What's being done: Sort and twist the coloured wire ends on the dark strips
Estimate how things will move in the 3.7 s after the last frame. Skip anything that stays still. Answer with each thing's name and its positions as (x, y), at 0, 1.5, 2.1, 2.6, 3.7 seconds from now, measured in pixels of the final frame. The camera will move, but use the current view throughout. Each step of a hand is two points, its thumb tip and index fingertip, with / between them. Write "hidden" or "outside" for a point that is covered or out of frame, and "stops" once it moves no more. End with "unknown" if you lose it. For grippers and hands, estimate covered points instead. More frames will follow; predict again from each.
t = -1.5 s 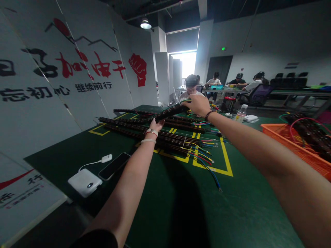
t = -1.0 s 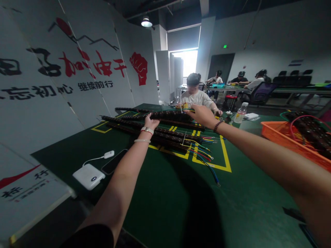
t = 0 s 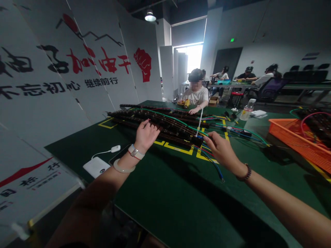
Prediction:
long dark strip with coloured wire ends: (155, 125) (150, 143) (149, 141) stops
left hand: (149, 120)/(150, 120) (218, 184)/(223, 192) (206, 165)/(216, 176) (203, 166)/(206, 171) (204, 164)/(209, 169)
right hand: (205, 138)/(206, 141) (211, 176)/(217, 182) (206, 172)/(208, 177) (205, 174)/(204, 174) (214, 172)/(214, 174)

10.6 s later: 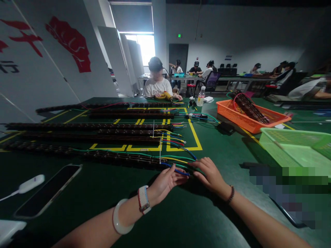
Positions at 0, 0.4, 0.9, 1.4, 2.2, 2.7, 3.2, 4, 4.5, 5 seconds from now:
long dark strip with coloured wire ends: (90, 154) (90, 155) (87, 156) (84, 157) (84, 157) (79, 157) (82, 156) (84, 156) stops
left hand: (176, 164)/(183, 171) (177, 164)/(187, 174) (184, 173)/(190, 183) (185, 175)/(192, 186) (181, 169)/(190, 176) (168, 162)/(171, 163) (169, 160)/(174, 162) stops
right hand: (191, 174)/(189, 167) (191, 175)/(184, 171) (187, 176)/(184, 174) (177, 166)/(177, 159) (175, 165)/(182, 168) (172, 167)/(171, 166) (176, 165)/(179, 164) (179, 167)/(178, 167) (180, 159)/(180, 159) (177, 165)/(184, 166)

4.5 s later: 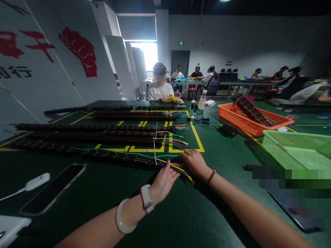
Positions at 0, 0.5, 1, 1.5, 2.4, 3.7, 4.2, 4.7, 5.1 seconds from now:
left hand: (170, 160)/(177, 164) (171, 160)/(177, 164) (172, 160)/(178, 160) (173, 162)/(177, 165) (174, 162)/(180, 163) (172, 162)/(178, 166) (178, 166)/(187, 173) unknown
right hand: (182, 160)/(183, 160) (180, 166)/(187, 167) (181, 162)/(185, 163) (181, 159)/(185, 161) (188, 162)/(190, 164) (185, 172)/(179, 171) (184, 168)/(181, 170) (185, 171)/(184, 177) (180, 161)/(177, 157)

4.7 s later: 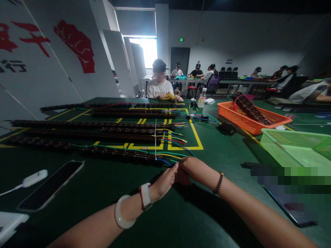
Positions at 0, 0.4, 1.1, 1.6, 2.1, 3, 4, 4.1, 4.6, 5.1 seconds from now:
right hand: (183, 168)/(183, 174) (179, 159)/(176, 155) (175, 164)/(175, 165) (175, 162)/(176, 165) (175, 165)/(174, 164) (182, 164)/(184, 164) (185, 153)/(186, 153) (184, 153)/(185, 154) (180, 154)/(184, 154) (180, 170)/(178, 169)

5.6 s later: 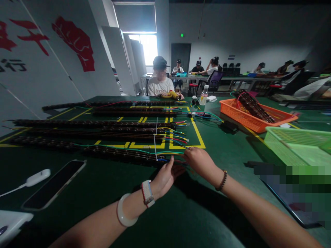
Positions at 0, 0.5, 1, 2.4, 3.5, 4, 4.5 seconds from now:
left hand: (175, 158)/(180, 159) (175, 159)/(180, 160) (175, 157)/(184, 160) (173, 157)/(182, 163) (182, 169)/(190, 183) (183, 167)/(189, 181) (180, 165)/(188, 175)
right hand: (184, 156)/(187, 158) (184, 157)/(188, 160) (190, 170)/(195, 170) (186, 163)/(187, 164) (184, 165)/(182, 167) (177, 163)/(178, 155) (178, 163)/(181, 165)

